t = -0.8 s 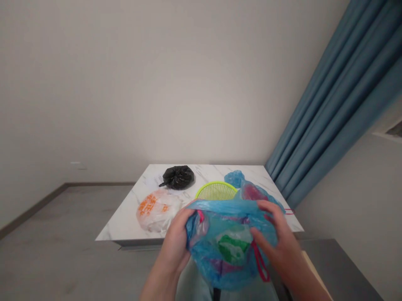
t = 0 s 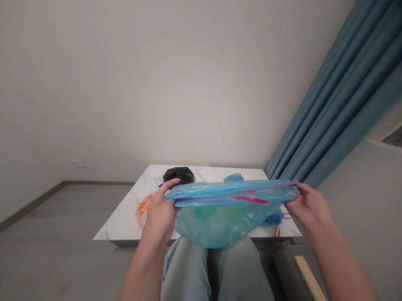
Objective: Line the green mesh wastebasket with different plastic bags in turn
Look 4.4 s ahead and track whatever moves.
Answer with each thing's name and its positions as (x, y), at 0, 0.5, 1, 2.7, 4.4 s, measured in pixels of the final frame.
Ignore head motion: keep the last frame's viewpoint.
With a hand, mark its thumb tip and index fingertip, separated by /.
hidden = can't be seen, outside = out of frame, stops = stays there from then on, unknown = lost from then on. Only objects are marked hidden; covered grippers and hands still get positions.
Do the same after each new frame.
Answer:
blue plastic bag with red drawstring: (226, 209) (239, 200) (223, 211) (220, 208) (221, 213)
green mesh wastebasket: (218, 201) (218, 201) (218, 201) (218, 201) (216, 210)
left hand: (180, 197)/(179, 181) (197, 198)/(194, 186) (216, 214)/(217, 216) (196, 196)/(197, 195) (208, 219)/(198, 212)
right hand: (292, 184)/(295, 182) (296, 187)/(285, 192) (232, 212)/(231, 212) unknown

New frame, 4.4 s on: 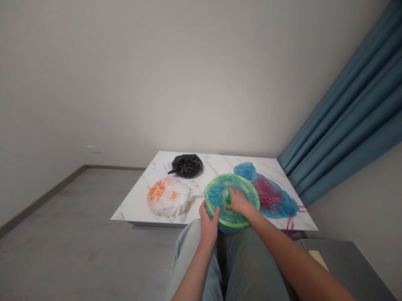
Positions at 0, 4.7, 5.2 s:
clear plastic bag with green print: (228, 197) (275, 172) (275, 172)
right hand: (229, 208)/(229, 189) (231, 218)/(227, 210) unknown

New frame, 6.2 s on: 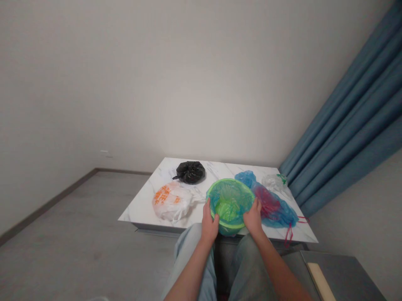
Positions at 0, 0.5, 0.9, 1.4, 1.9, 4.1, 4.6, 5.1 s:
clear plastic bag with green print: (274, 181) (274, 181) (274, 181) (273, 180) (275, 178) (246, 203) (243, 184) (252, 206)
left hand: (215, 214)/(209, 199) (200, 205)/(200, 200) (206, 203)/(206, 203) (203, 202)/(203, 203) (204, 202)/(204, 202) (238, 206)/(235, 196) (240, 195)/(233, 182) (206, 201)/(202, 196)
right hand: (247, 211)/(256, 197) (264, 198)/(274, 194) (277, 189)/(290, 187) (272, 181)/(280, 180) (286, 177)/(289, 180) unknown

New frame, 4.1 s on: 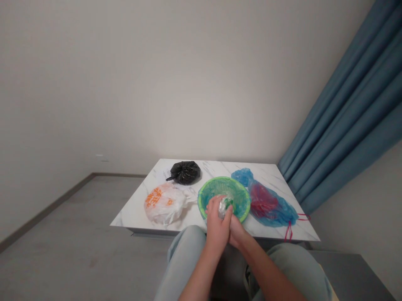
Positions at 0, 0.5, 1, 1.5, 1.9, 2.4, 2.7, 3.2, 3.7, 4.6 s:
blue plastic bag with red drawstring: (224, 197) (224, 197) (224, 197) (225, 204) (232, 203) (235, 204) (234, 207) (232, 207) stops
clear plastic bag with green print: (225, 206) (224, 183) (229, 210) stops
green mesh wastebasket: (224, 201) (224, 201) (224, 201) (224, 204) (232, 203) (235, 204) (234, 207) (230, 205) stops
left hand: (229, 207)/(226, 196) (233, 194)/(225, 181) (198, 202)/(193, 197) (198, 205)/(202, 207) (207, 207)/(209, 214) (213, 213)/(214, 214) (212, 213)/(212, 214) (217, 216)/(214, 223) (204, 203)/(206, 206) (207, 200)/(207, 201)

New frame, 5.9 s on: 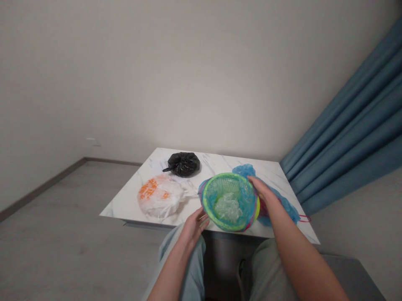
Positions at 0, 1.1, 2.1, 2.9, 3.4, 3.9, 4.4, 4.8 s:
blue plastic bag with red drawstring: (229, 201) (224, 202) (224, 200) (229, 198) (230, 197) (239, 197) (235, 198) (231, 204)
left hand: (204, 209)/(206, 211) (202, 201)/(201, 201) (215, 173)/(214, 174) (225, 167)/(227, 162) (227, 163)/(228, 161) (218, 165)/(218, 169) (201, 176)/(202, 181) (198, 197)/(197, 199)
right hand: (246, 177)/(243, 182) (245, 172)/(245, 175) (250, 196)/(251, 195) (253, 213)/(245, 207) (257, 207)/(253, 206) (287, 195)/(284, 192) (288, 189)/(282, 188) (291, 188)/(270, 192)

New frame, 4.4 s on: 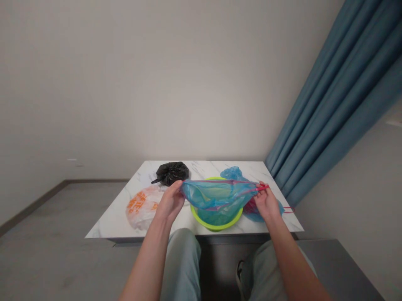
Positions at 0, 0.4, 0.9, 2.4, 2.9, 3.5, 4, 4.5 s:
blue plastic bag with red drawstring: (217, 198) (215, 204) (214, 206) (210, 210) (212, 202) (211, 204) (220, 208) (212, 205)
left hand: (183, 182)/(185, 186) (183, 201)/(183, 204) (186, 209)/(182, 217) (194, 211)/(184, 195) (172, 209)/(155, 192) (168, 201)/(173, 198) (203, 188)/(207, 196) (220, 200)/(219, 194)
right hand: (264, 183)/(260, 183) (266, 182)/(249, 188) (257, 183)/(244, 191) (235, 192)/(232, 189) (254, 186)/(251, 178) (251, 184)/(250, 185) (244, 185)/(242, 186) (222, 194)/(217, 195)

